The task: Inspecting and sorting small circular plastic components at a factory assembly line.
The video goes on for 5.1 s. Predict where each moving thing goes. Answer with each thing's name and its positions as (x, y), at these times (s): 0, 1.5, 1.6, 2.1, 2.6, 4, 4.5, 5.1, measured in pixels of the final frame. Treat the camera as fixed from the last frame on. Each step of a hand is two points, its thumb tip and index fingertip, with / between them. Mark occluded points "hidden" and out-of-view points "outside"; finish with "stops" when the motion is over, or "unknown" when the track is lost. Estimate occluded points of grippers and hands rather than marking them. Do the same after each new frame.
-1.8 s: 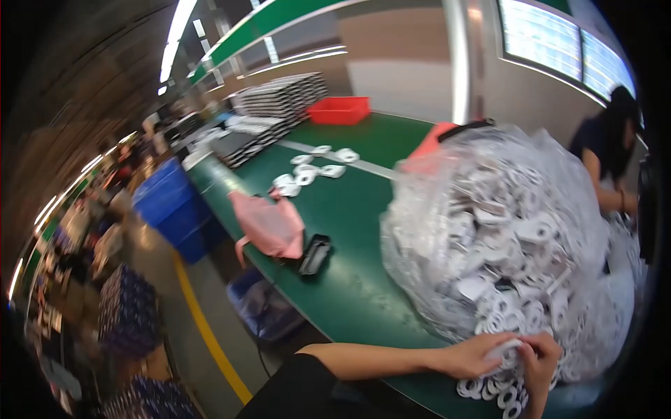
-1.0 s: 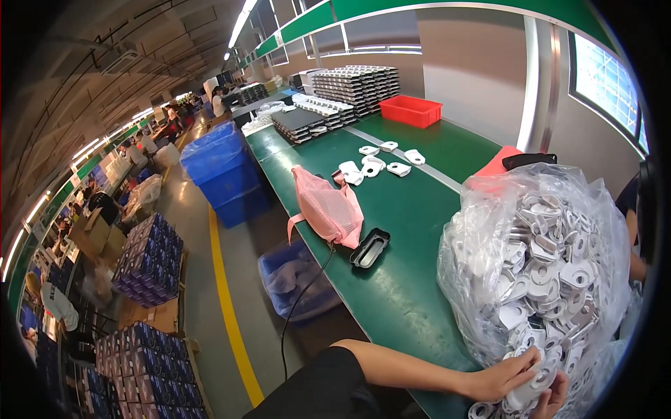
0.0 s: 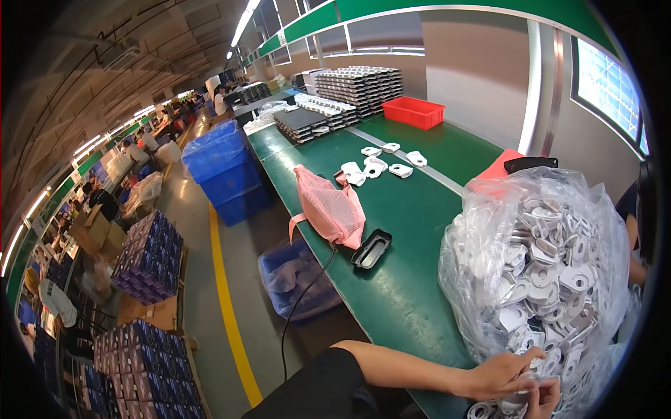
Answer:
white plastic plate with round hole: hidden (515, 316) (518, 318) (515, 323) (520, 370) (518, 360) stops
flat white plastic ring: hidden hidden hidden (535, 360) (522, 372) (523, 355) stops
left hand: (528, 382)/(535, 365) (511, 294)/(516, 281) (506, 333)/(516, 319) (500, 333)/(504, 324) (507, 385)/(538, 344) (518, 356)/(524, 354) (517, 364)/(525, 349) (513, 375)/(525, 351)
right hand: (535, 388)/(535, 388) (531, 382)/(544, 365) (529, 377)/(543, 358) (530, 374)/(537, 369) (532, 376)/(535, 369) (571, 401)/(575, 391) (585, 387)/(587, 385) (578, 379)/(578, 369)

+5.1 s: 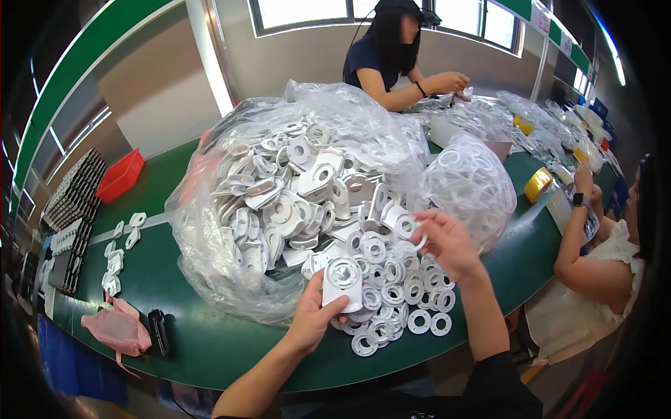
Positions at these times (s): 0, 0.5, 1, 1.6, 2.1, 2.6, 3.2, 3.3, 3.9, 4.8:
white plastic plate with round hole: (343, 284) (353, 292) (362, 292) (367, 286) (371, 281) (375, 282) (344, 303) (347, 304) (344, 302) (349, 309)
flat white plastic ring: (343, 273) (357, 283) (368, 281) (372, 274) (376, 271) (379, 277) (361, 285) (359, 285) (341, 292) (347, 308)
thin white gasket ring: (420, 237) (360, 279) (369, 280) (373, 273) (377, 270) (379, 276) (362, 284) (360, 284) (342, 291) (348, 307)
left hand: (349, 297)/(339, 268) (359, 304)/(353, 272) (365, 296)/(364, 269) (369, 287)/(365, 257) (367, 288)/(365, 258) (370, 300)/(368, 266) (344, 302)/(340, 306) (344, 302)/(340, 309) (336, 303)/(330, 276) (334, 304)/(337, 300)
right hand: (425, 224)/(415, 219) (374, 271)/(368, 268) (383, 279)/(380, 257) (392, 265)/(392, 257) (395, 260)/(401, 249) (393, 258)/(385, 254) (358, 295)/(356, 289) (357, 298)/(356, 291) (363, 288)/(355, 277) (353, 302)/(348, 295)

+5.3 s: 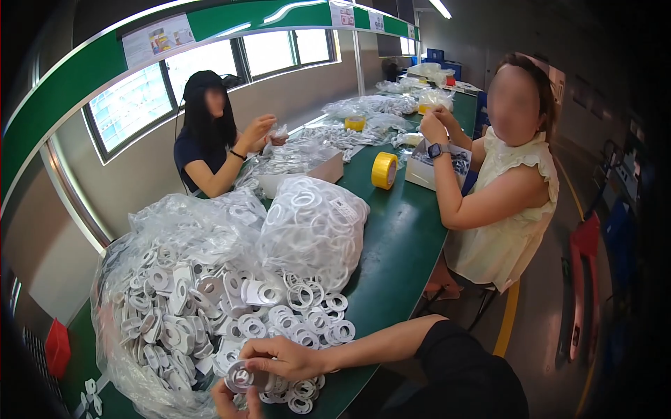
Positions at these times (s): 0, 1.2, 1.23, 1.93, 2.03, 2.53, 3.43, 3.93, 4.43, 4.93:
white plastic plate with round hole: (245, 376) (267, 367) (268, 366) hidden hidden hidden hidden hidden hidden hidden
white plastic plate with round hole: hidden hidden hidden hidden hidden (168, 361) (249, 382) (250, 377) (246, 378) (241, 382)
flat white plastic ring: (241, 375) (266, 363) (267, 362) hidden hidden hidden hidden hidden hidden hidden
thin white gasket ring: (241, 374) (265, 363) (266, 361) hidden hidden hidden hidden hidden hidden hidden
flat white plastic ring: hidden hidden hidden hidden (269, 362) (263, 364) (238, 374) (241, 370) (238, 371) (235, 377)
thin white gasket ring: hidden hidden hidden hidden hidden hidden hidden (289, 256) (284, 250) (258, 365)
left hand: (245, 389)/(239, 380) (275, 383)/(266, 381) (273, 383)/(265, 381) (111, 391)/(103, 385) (154, 378)/(143, 371) (164, 366)/(164, 363) (240, 374)/(249, 362) (245, 374)/(248, 362) (245, 376)/(246, 361) (258, 377)/(242, 366)
right hand: (250, 370)/(245, 367) (270, 373)/(273, 356) (271, 372)/(269, 356) (267, 357)/(254, 348) (274, 372)/(257, 358) (272, 377)/(249, 356) (275, 300)/(279, 291) (299, 252)/(298, 248) (298, 255)/(289, 249) (262, 370)/(246, 353)

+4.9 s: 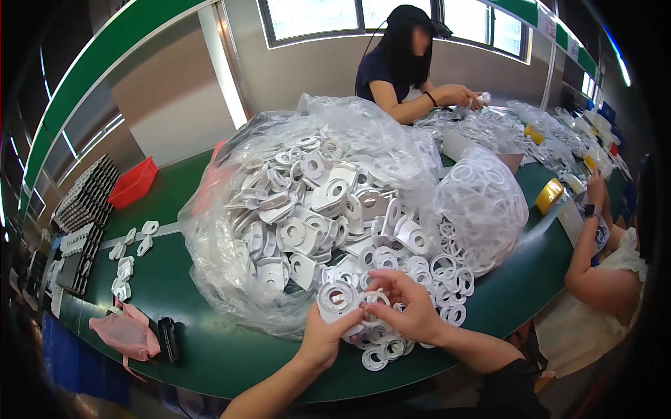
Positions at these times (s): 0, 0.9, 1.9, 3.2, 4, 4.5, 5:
white plastic plate with round hole: (340, 307) (373, 323) (374, 321) (372, 318) (373, 325) (369, 322) (377, 297)
flat white plastic ring: (338, 299) (379, 313) (377, 317) (369, 306) (373, 325) (377, 309) (382, 293)
thin white gasket ring: (373, 301) (380, 310) (377, 316) (369, 305) (373, 324) (377, 308) (381, 292)
left hand: (362, 312)/(352, 292) (374, 334)/(379, 297) (378, 330)/(378, 304) (361, 317)/(362, 306) (366, 320)/(367, 323) (362, 309)/(357, 304) (377, 322)/(371, 278)
right hand: (373, 307)/(371, 283) (378, 305)/(375, 296) (388, 308)/(383, 304) (385, 297)/(379, 291) (378, 315)/(373, 309) (376, 309)/(374, 303) (383, 304)/(391, 286)

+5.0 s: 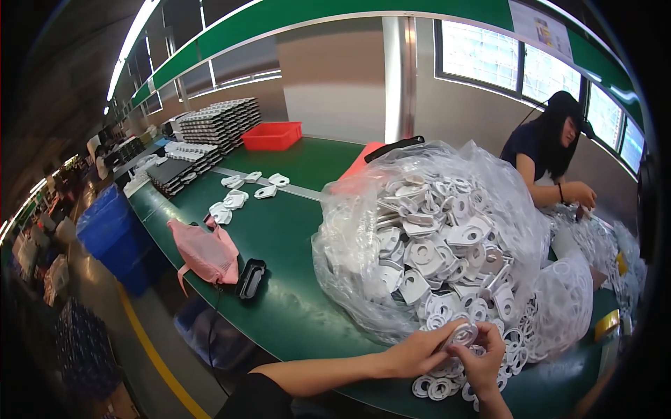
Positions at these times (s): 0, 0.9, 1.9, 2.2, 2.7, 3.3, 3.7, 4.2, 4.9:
white plastic plate with round hole: (459, 335) (264, 205) stops
white plastic plate with round hole: (414, 287) (414, 287) (447, 292) (432, 317) (441, 326) (437, 326) (443, 330) (446, 331) (443, 337)
flat white plastic ring: hidden hidden hidden (465, 326) (483, 328) (438, 317) (446, 322) (451, 324) (450, 330)
thin white gasket ring: hidden hidden hidden hidden hidden hidden (533, 308) (458, 322) (451, 330)
left hand: (447, 355)/(465, 318) (364, 226)/(360, 209) (423, 295)/(435, 288) (419, 297)/(435, 299) (441, 335)/(450, 318) (439, 324)/(444, 312) (441, 338)/(449, 317) (439, 344)/(452, 321) (443, 339)/(452, 323)
right hand: (458, 344)/(472, 332) (463, 343)/(465, 331) (438, 360)/(447, 337) (458, 345)/(469, 329) (477, 334)/(484, 327) (517, 330)/(520, 325) (535, 315)/(535, 314) (467, 342)/(465, 333) (456, 356)/(454, 342)

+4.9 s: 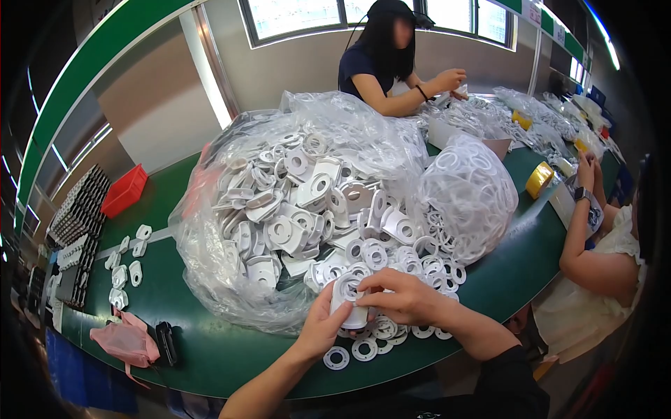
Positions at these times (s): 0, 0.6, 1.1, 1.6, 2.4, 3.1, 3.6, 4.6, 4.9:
white plastic plate with round hole: (350, 300) (359, 309) (357, 308) (355, 292) (363, 308) (356, 288) (359, 293) (110, 281) (110, 281)
flat white plastic ring: (353, 289) (364, 304) (358, 307) (348, 284) (362, 307) (357, 281) (364, 286) hidden hidden
thin white gasket ring: (354, 288) (364, 303) (358, 306) (348, 283) (362, 306) (357, 280) (364, 285) hidden hidden
left hand: (352, 301)/(353, 279) (365, 317)/(361, 291) (354, 308)/(344, 316) (346, 298)/(346, 290) (351, 306)/(347, 312) (362, 310)/(348, 285) (362, 311)/(352, 277) (225, 241)/(223, 227) (334, 283)/(330, 259)
right hand: (378, 308)/(362, 301) (375, 298)/(366, 291) (366, 301)/(366, 298) (372, 286)/(366, 271) (370, 297)/(364, 290) (372, 278)/(372, 280) (363, 301)/(373, 280) (380, 280)/(379, 261) (376, 312)/(370, 285)

